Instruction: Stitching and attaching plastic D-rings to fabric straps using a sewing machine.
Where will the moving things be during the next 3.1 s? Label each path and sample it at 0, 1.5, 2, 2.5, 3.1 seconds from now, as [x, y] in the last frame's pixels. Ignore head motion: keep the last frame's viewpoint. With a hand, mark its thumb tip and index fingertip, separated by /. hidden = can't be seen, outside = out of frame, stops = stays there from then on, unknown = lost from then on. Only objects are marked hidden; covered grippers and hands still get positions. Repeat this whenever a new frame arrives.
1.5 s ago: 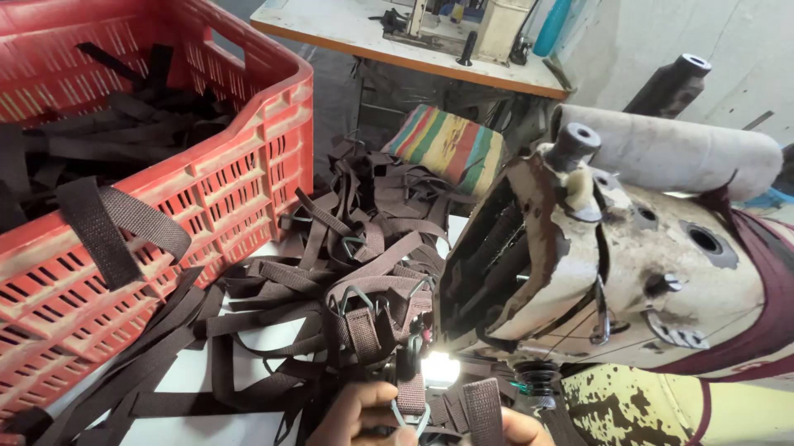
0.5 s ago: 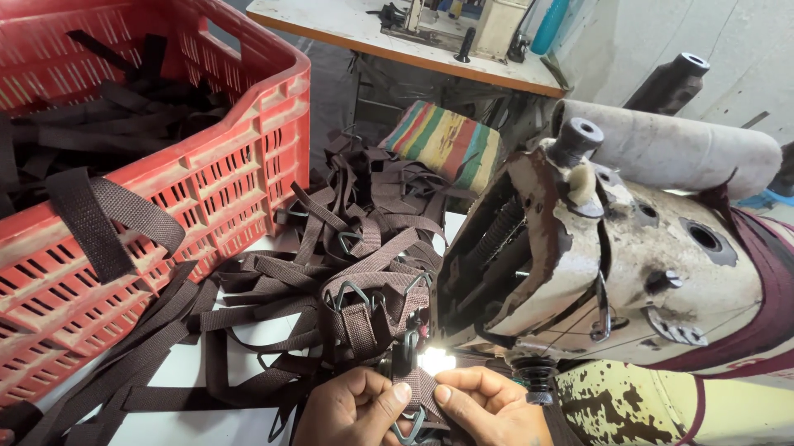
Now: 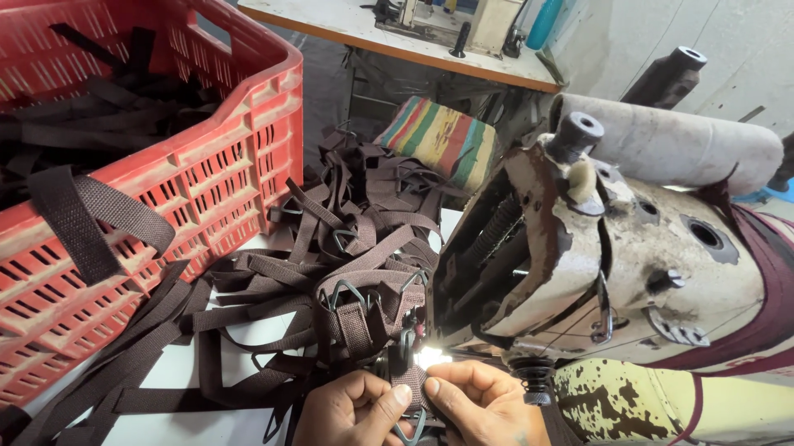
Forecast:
short brown webbing loop: [408, 385] [409, 386] [404, 389] [401, 364] [402, 356]
triangular plastic D-ring: [411, 427] [411, 425] [406, 404] [402, 386] [404, 375]
long brown webbing strap: [424, 394] [423, 392] [430, 395] [431, 376] [439, 375]
left hand: [405, 393]/[399, 402] [410, 383]/[389, 346] [398, 377]/[393, 354] [399, 345]/[395, 330] [392, 335]/[392, 320]

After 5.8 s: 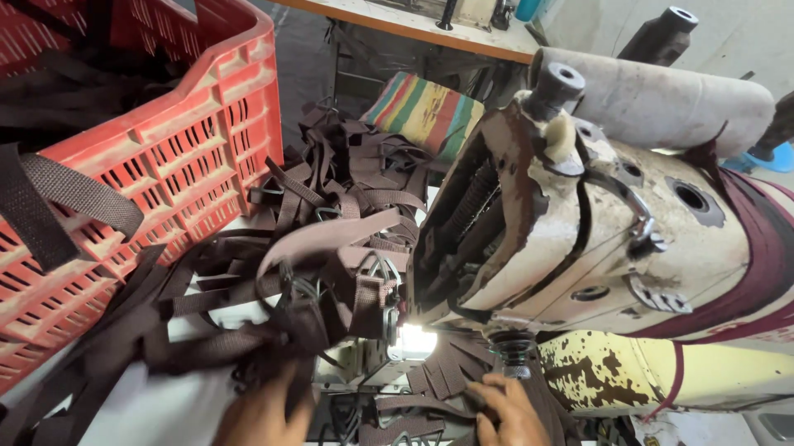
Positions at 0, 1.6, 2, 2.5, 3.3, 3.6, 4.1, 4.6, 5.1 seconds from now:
long brown webbing strap: [325, 238] hidden hidden [342, 262] stops
short brown webbing loop: hidden hidden hidden hidden outside [434, 437] outside outside outside
left hand: [319, 408]/[311, 363] outside/[260, 418] outside/[271, 425] outside/[327, 422] outside outside outside outside/[367, 436] outside

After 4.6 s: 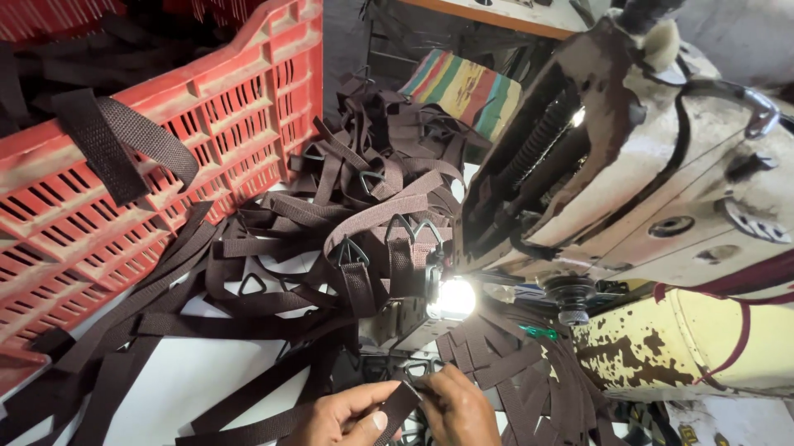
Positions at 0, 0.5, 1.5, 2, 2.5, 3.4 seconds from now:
short brown webbing loop: [397, 408] [408, 419] [408, 420] [425, 394] [422, 393] [420, 386]
triangular plastic D-ring: [418, 389] [428, 386] [411, 403] [420, 368] [431, 361] hidden
left hand: [379, 417]/[398, 385] [387, 423]/[406, 396] [403, 424]/[402, 402] [414, 378]/[421, 360] [418, 378]/[422, 358] [420, 364]/[423, 355]
right hand: [420, 399]/[423, 382] [442, 388]/[432, 382] [440, 411]/[438, 397] [433, 408]/[429, 402] [432, 403]/[429, 402] [426, 398]/[418, 400]

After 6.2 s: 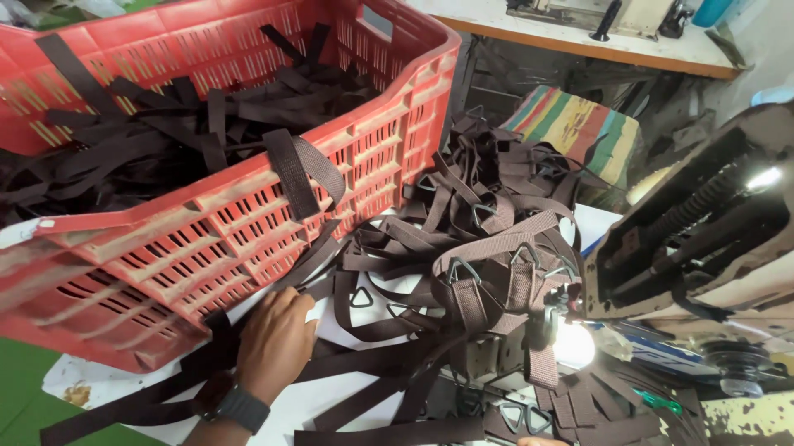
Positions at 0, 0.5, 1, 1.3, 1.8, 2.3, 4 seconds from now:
long brown webbing strap: [292, 282] [295, 290] [475, 403] [641, 419] [583, 392] [571, 381] [574, 386]
left hand: [317, 322]/[308, 311] [288, 293]/[289, 293] [440, 424]/[435, 412] [528, 393]/[502, 354] [540, 389]/[529, 380] [543, 373]/[537, 387] [544, 356]/[543, 354]

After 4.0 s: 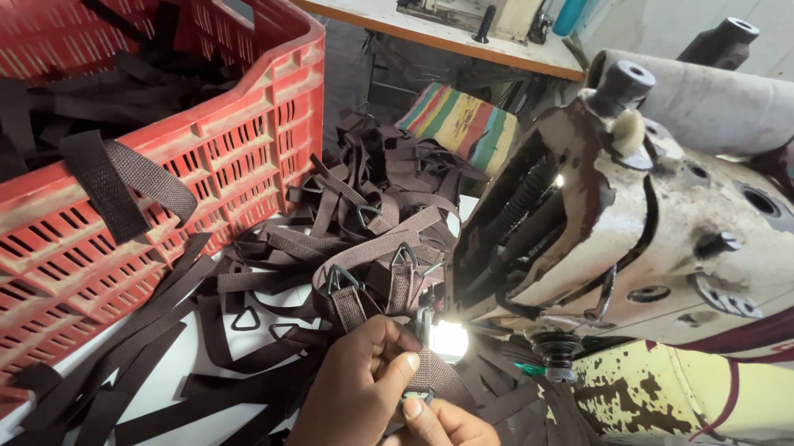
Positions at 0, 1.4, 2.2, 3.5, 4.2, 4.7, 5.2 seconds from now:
short brown webbing loop: [418, 374] [417, 344] [417, 342] [426, 351] [417, 330] [400, 332] [390, 335]
triangular plastic D-ring: [418, 396] [420, 367] [418, 364] [451, 347] [440, 330] [409, 304] [409, 304]
long brown webbing strap: [447, 382] [456, 358] [455, 356] [423, 363] [402, 339] [393, 354] [404, 371]
left hand: [412, 361]/[413, 358] [416, 317]/[419, 312] [406, 325]/[427, 305] [409, 369]/[406, 329] [409, 350]/[411, 309] [383, 354]/[385, 326] [398, 390]/[390, 356]
right hand: [412, 402]/[398, 421] [417, 368]/[395, 381] [414, 363]/[391, 380] [454, 361]/[453, 352] [463, 341]/[463, 348] [472, 362]/[455, 338] [454, 342]/[441, 330]

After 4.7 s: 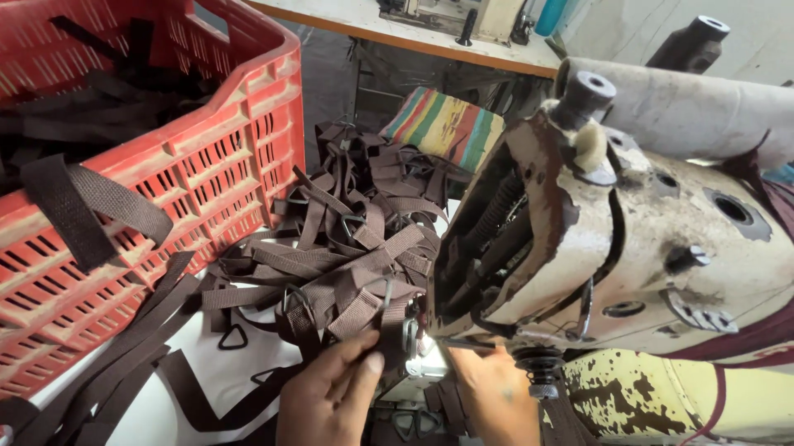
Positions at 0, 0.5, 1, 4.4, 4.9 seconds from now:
short brown webbing loop: [393, 337] [383, 340] [383, 341] [403, 314] [403, 314]
long brown webbing strap: [387, 359] [399, 376] [409, 373] [370, 252] [370, 252]
left hand: [375, 360]/[377, 332] [392, 395]/[383, 361] [391, 404]/[390, 362] unknown
right hand: [466, 365]/[449, 341] [447, 345]/[434, 334] [417, 397]/[423, 376] [538, 291]/[556, 249] [568, 323]/[578, 297]

